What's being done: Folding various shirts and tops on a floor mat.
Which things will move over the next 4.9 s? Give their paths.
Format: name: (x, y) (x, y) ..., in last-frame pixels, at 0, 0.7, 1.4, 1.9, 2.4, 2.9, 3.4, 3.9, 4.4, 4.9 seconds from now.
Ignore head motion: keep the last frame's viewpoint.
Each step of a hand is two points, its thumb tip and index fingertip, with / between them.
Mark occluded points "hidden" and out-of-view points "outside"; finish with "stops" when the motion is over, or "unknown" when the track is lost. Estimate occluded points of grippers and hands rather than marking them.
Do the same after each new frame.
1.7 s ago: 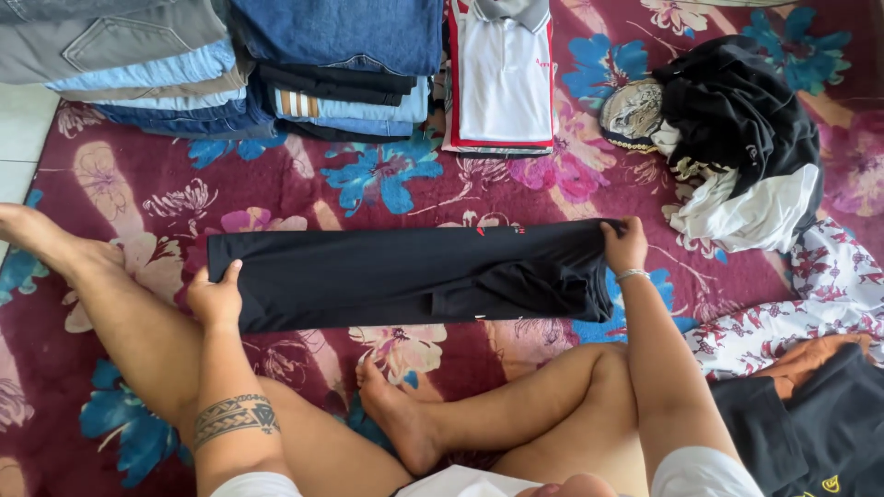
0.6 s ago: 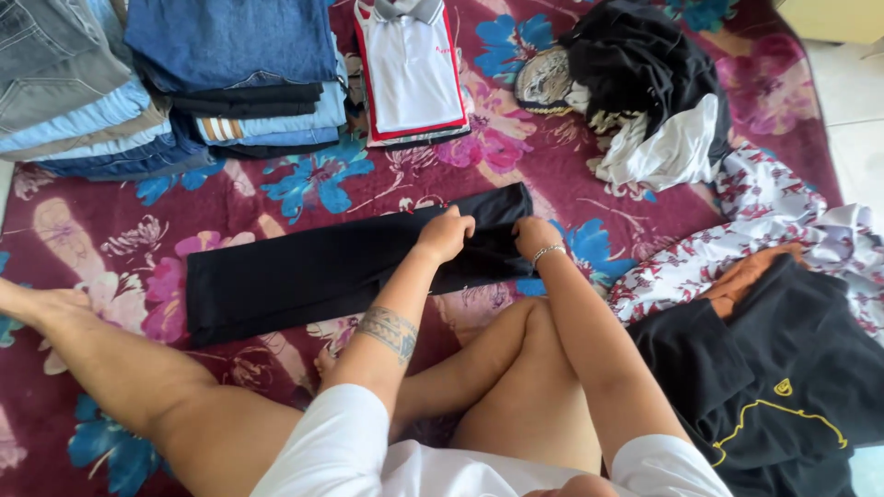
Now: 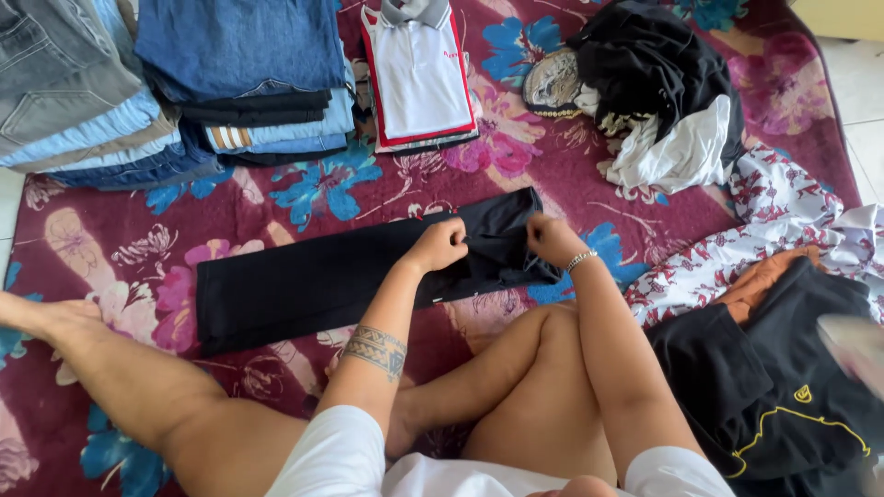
black T-shirt with colorful print: (373, 271) (374, 273) (375, 275) (367, 286) (370, 280) (378, 282) (374, 277) (427, 249) (462, 247) (465, 244)
left hand: (464, 243)/(456, 235) (459, 247)/(451, 233) (497, 219)/(496, 211) (516, 234)/(512, 231) (492, 230)/(492, 214) (402, 238)/(390, 220) (221, 317)/(197, 325) (475, 242)/(454, 208) (385, 267)/(382, 262) (445, 278)/(452, 255)
right hand: (528, 235)/(536, 227) (532, 235)/(539, 238) (524, 252)/(518, 243) (517, 262)/(519, 251) (520, 261)/(513, 228) (524, 265)/(523, 215) (535, 265)/(531, 225) (538, 197)/(509, 210) (526, 227)/(531, 213) (500, 191)/(476, 216)

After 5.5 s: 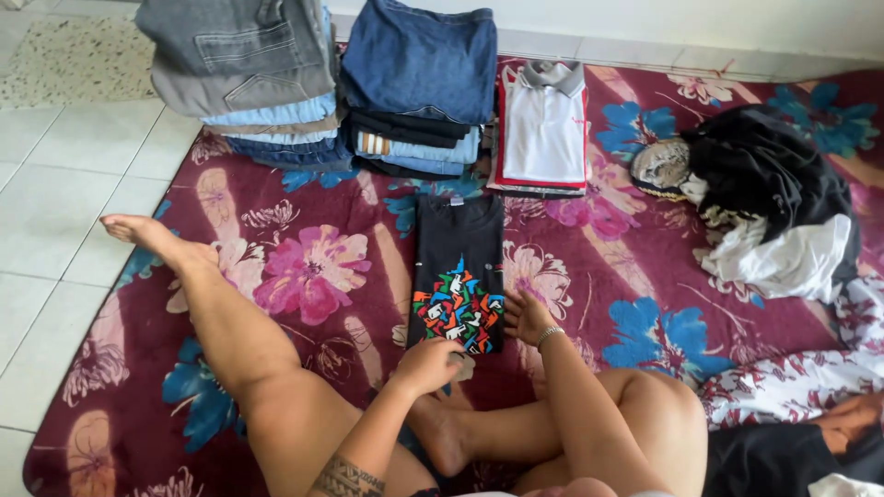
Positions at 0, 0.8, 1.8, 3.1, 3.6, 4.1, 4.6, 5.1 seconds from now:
black T-shirt with colorful print: (459, 273) (458, 268) (577, 58) (543, 102) stops
white T-shirt with lettering: (782, 260) (782, 260) (782, 260) (782, 260) (569, 240) (379, 221) (361, 235) (367, 228)
black jacket with white logo: (768, 173) (768, 173) (768, 173) (768, 173) (687, 143) (439, 299) (427, 284) (706, 213)
left hand: (454, 360)/(460, 345) (426, 314)/(421, 316) (530, 116)/(527, 104) (511, 269)/(499, 243) (511, 247)/(493, 217) (362, 133)/(351, 113) (328, 210)/(313, 204) (416, 280)/(406, 266)
right hand: (512, 285)/(502, 292) (489, 311)/(485, 312) (628, 104)/(619, 99) (674, 254)/(700, 247) (569, 323)/(539, 308) (488, 220)/(478, 195) (483, 277)/(484, 274) (533, 227)/(538, 207)

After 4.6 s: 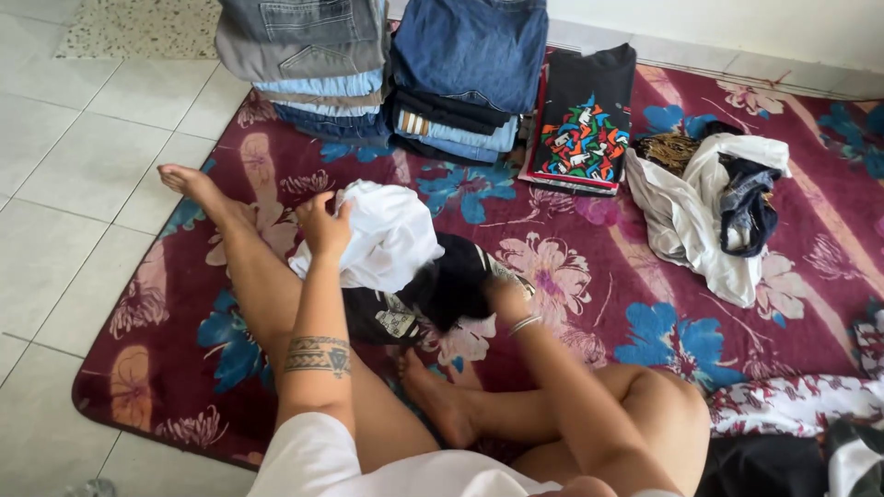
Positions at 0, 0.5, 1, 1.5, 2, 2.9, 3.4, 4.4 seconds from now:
white T-shirt with lettering: (380, 237) (387, 228) (436, 308) (497, 207) (479, 260) (483, 243) (489, 240) (499, 254)
black jacket with white logo: (442, 287) (766, 257) (741, 262) stops
left hand: (349, 205)/(335, 198) (432, 284)/(422, 268) (406, 319)/(398, 311) (271, 236)/(255, 227) (360, 316)/(361, 300) (362, 292)/(356, 277) (336, 269)/(332, 264) (374, 284)/(357, 261)
right hand: (499, 285)/(501, 282) (560, 246)/(567, 227) (490, 309)/(512, 287) (687, 228)/(682, 194) (577, 319)/(596, 302) (573, 289)/(584, 311) (627, 293)/(635, 290) (631, 300)/(641, 311)

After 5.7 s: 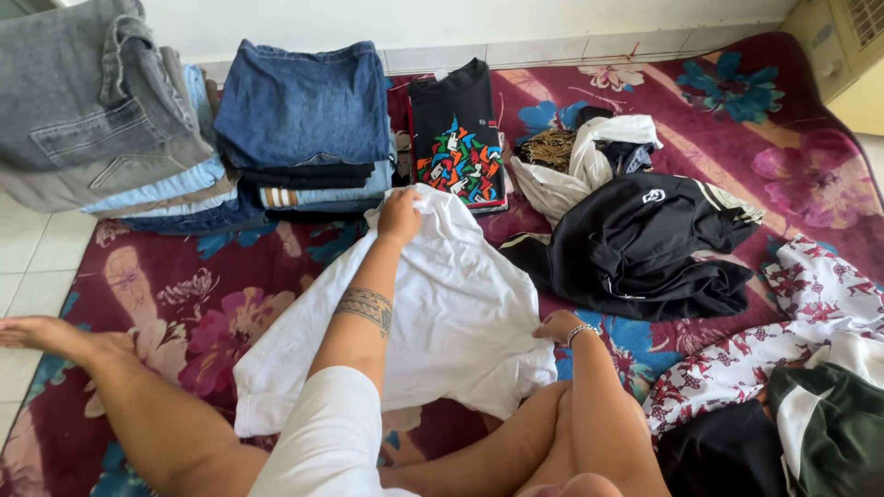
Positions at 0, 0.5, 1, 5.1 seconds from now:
white T-shirt with lettering: (421, 311) (398, 323) (407, 285) (355, 336)
left hand: (416, 207)/(417, 196) (260, 213)/(259, 208) (14, 265)/outside outside
right hand: (532, 334)/(543, 332) (531, 295)/(540, 289) outside (469, 444)/(471, 431)

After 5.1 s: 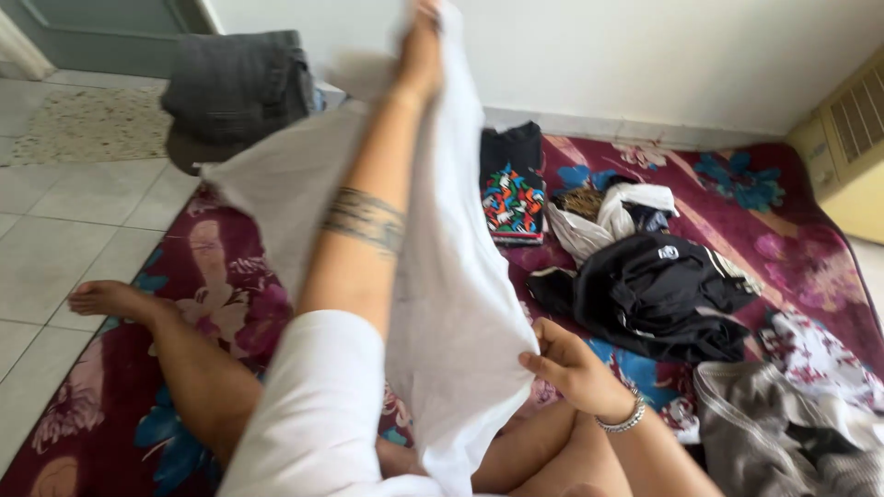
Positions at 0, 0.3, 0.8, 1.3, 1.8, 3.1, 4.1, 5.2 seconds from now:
white T-shirt with lettering: (435, 276) (441, 326) (430, 309) (429, 324) (430, 318) (429, 296) (444, 258) (415, 325)
left hand: (493, 25)/(486, 6) (525, 270)/(524, 260) (350, 395)/(340, 374) (303, 369)/(306, 361) (263, 363)/(260, 367) (292, 276)/(295, 281) (111, 183)/(65, 140) (272, 386)/(259, 349)
right hand: (518, 358)/(520, 351) (547, 405)/(552, 381) (482, 438)/(478, 411) (545, 440)/(560, 394) (586, 357)/(572, 345) (585, 308)/(576, 310) (737, 145)/(738, 146) (571, 367)/(579, 355)

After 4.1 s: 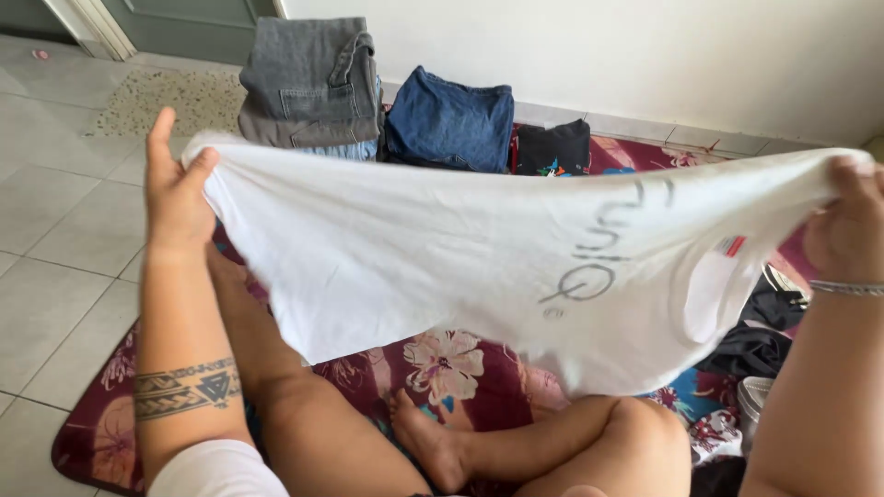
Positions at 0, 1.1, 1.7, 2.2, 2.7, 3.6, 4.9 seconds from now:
white T-shirt with lettering: (504, 255) (460, 322) (462, 331) (455, 337) (458, 351) (462, 358) (465, 355)
left hand: (222, 156)/(191, 115) (321, 360)/(313, 325) (323, 367)/(320, 340) (565, 337)/(559, 310) (466, 407)/(471, 402) (465, 317)/(462, 310) (311, 356)/(319, 337)
right hand: (838, 169)/(839, 169) (616, 388)/(626, 377) (631, 420)/(633, 401) (608, 421)/(623, 423) (616, 439)/(625, 431) (549, 287)/(573, 297) (642, 396)/(624, 390)

